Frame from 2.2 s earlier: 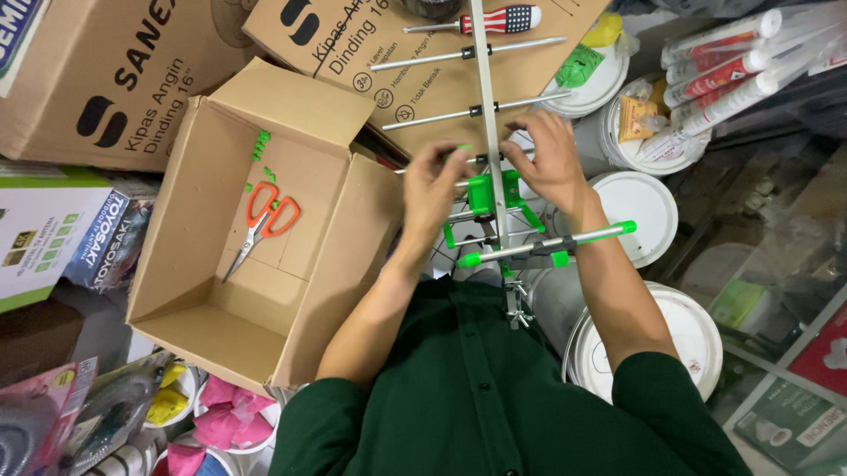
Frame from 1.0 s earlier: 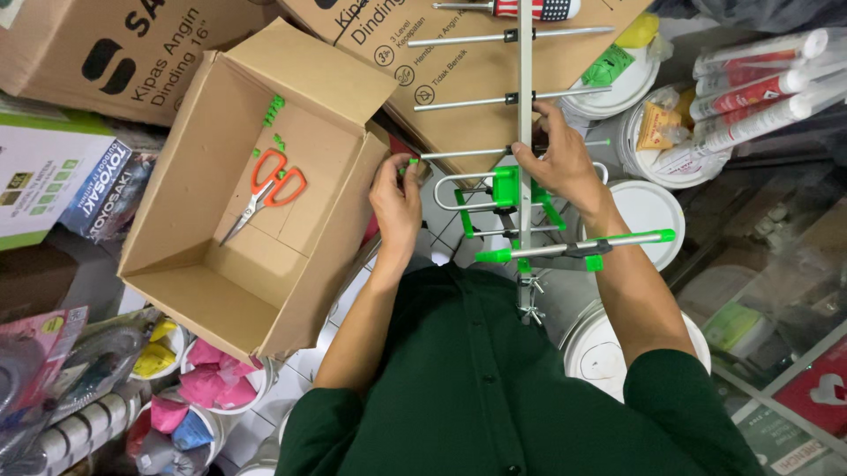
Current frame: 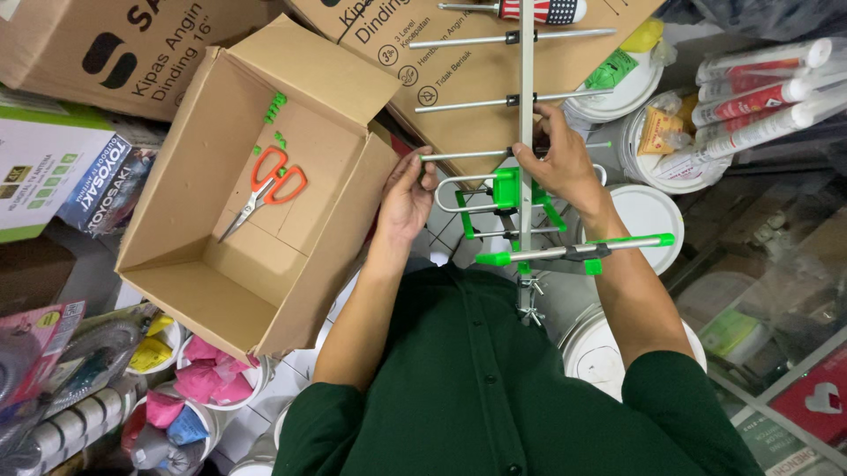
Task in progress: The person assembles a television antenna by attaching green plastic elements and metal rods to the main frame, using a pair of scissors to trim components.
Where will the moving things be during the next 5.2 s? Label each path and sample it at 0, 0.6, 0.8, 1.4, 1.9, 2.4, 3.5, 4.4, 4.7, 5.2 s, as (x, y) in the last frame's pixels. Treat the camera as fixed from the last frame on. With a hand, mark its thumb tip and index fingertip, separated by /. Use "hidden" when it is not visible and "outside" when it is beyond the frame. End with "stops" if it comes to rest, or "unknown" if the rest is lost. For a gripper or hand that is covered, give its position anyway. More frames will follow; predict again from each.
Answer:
small green end cap: hidden hidden hidden hidden (597, 100) (613, 92) (603, 89) (606, 87) (603, 89) (611, 88)
left hand: (416, 161)/(427, 152) (416, 163)/(432, 160) (408, 198)/(414, 183) (529, 117)/(537, 98) (541, 116)/(535, 71) (525, 123)/(526, 62) stops
right hand: (516, 149)/(535, 106) (517, 151)/(536, 105) (518, 146)/(536, 108) (538, 132)/(537, 111) (588, 105)/(594, 94) (620, 89)/(627, 87) (612, 84)/(606, 87) (601, 97)/(606, 86) (592, 102)/(604, 84) (591, 174)/(606, 154)

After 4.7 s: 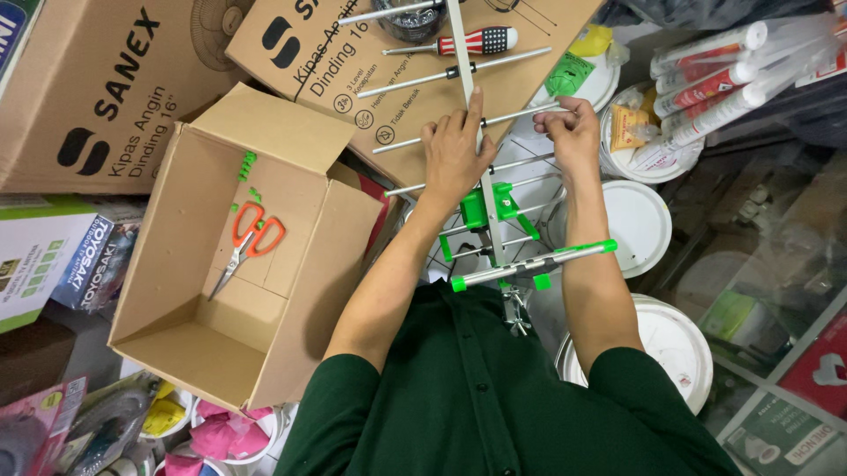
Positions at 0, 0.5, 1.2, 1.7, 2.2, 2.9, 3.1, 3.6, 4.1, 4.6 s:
TV antenna with metal rods and green fittings: (488, 204) (490, 205) (483, 217) (505, 216) (522, 160) (496, 26) (496, 4) outside outside outside
small green end cap: (386, 193) (389, 194) (374, 206) (379, 205) (351, 184) outside outside outside outside outside
small green end cap: (557, 104) (559, 105) (564, 123) (634, 122) (744, 100) outside outside outside outside outside
left hand: (486, 141)/(475, 87) (487, 141)/(479, 88) (488, 155)/(482, 99) (521, 165)/(522, 101) (558, 144)/(577, 66) (336, 43)/(355, 18) (316, 51)/(339, 26) (282, 105)/(303, 28) (286, 35)/outside (275, 59)/outside
right hand: (549, 117)/(558, 100) (554, 187)/(565, 167) (478, 207)/(486, 182) (499, 209)/(513, 183) (508, 189)/(531, 164) outside outside outside outside outside

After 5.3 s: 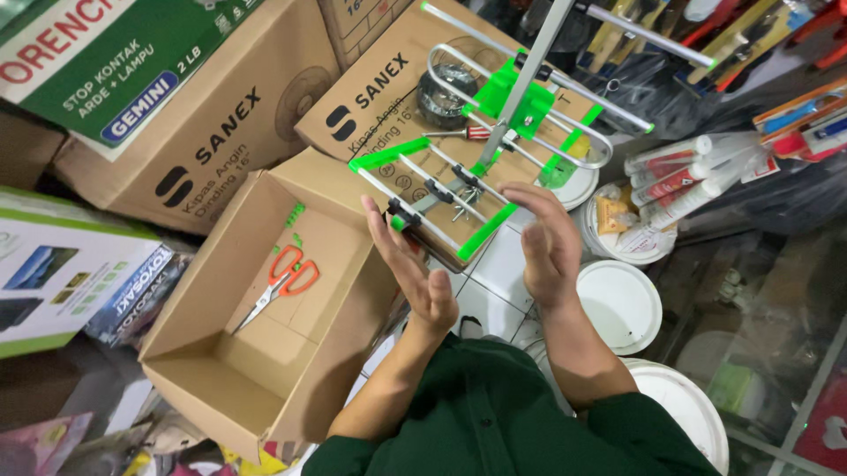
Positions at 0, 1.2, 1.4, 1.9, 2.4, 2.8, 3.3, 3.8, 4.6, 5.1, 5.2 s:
left hand: (438, 273)/(369, 213) (180, 431)/(147, 408) (182, 431)/(151, 405) (188, 426)/(159, 397) (194, 420)/(166, 393) (195, 419)/(169, 391) (197, 415)/(168, 387) (208, 410)/(181, 383) (213, 409)/(188, 386) stops
right hand: (526, 222)/(509, 194) (237, 328)/(212, 315) (248, 305)/(223, 290) (274, 285)/(262, 277) (275, 287)/(273, 281) (294, 285)/(290, 281) (272, 317)/(273, 303) (282, 308)/(278, 297) (291, 314)/(295, 295) (278, 316)/(274, 307) (276, 311)/(275, 302)

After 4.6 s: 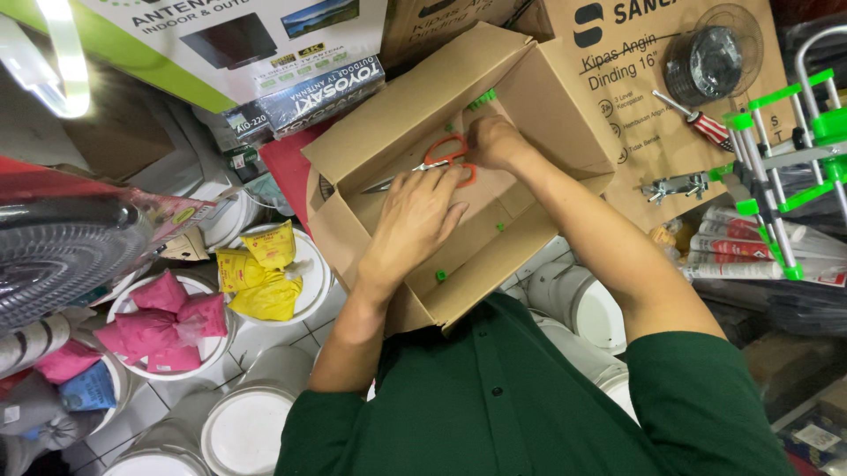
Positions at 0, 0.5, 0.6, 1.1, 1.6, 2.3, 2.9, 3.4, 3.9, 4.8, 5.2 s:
left hand: (463, 208)/(460, 173) (461, 207)/(456, 167) (461, 208)/(456, 168) (433, 176)/(417, 132) (516, 245)/(560, 244) (709, 313)/(710, 329) outside outside outside outside outside
right hand: (464, 161)/(475, 146) (465, 156)/(462, 145) (463, 150)/(462, 141) (456, 179)/(459, 162) (568, 304)/(557, 288) (808, 391)/(825, 386) outside outside outside outside outside

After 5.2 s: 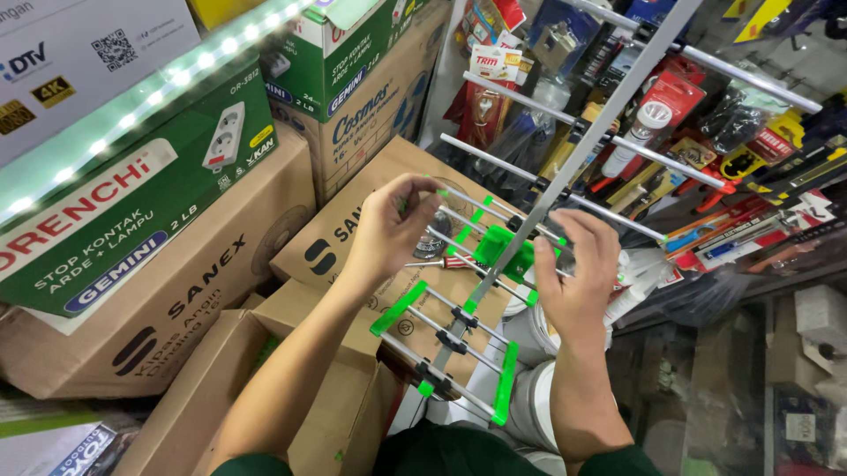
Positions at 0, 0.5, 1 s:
small green end cap: (443, 194) (436, 144) (431, 136)
left hand: (438, 201)/(440, 194) (434, 148)/(434, 139) (431, 139)/(433, 130)
right hand: (540, 239)/(556, 218) (529, 238)/(563, 192) (520, 235)/(555, 189)

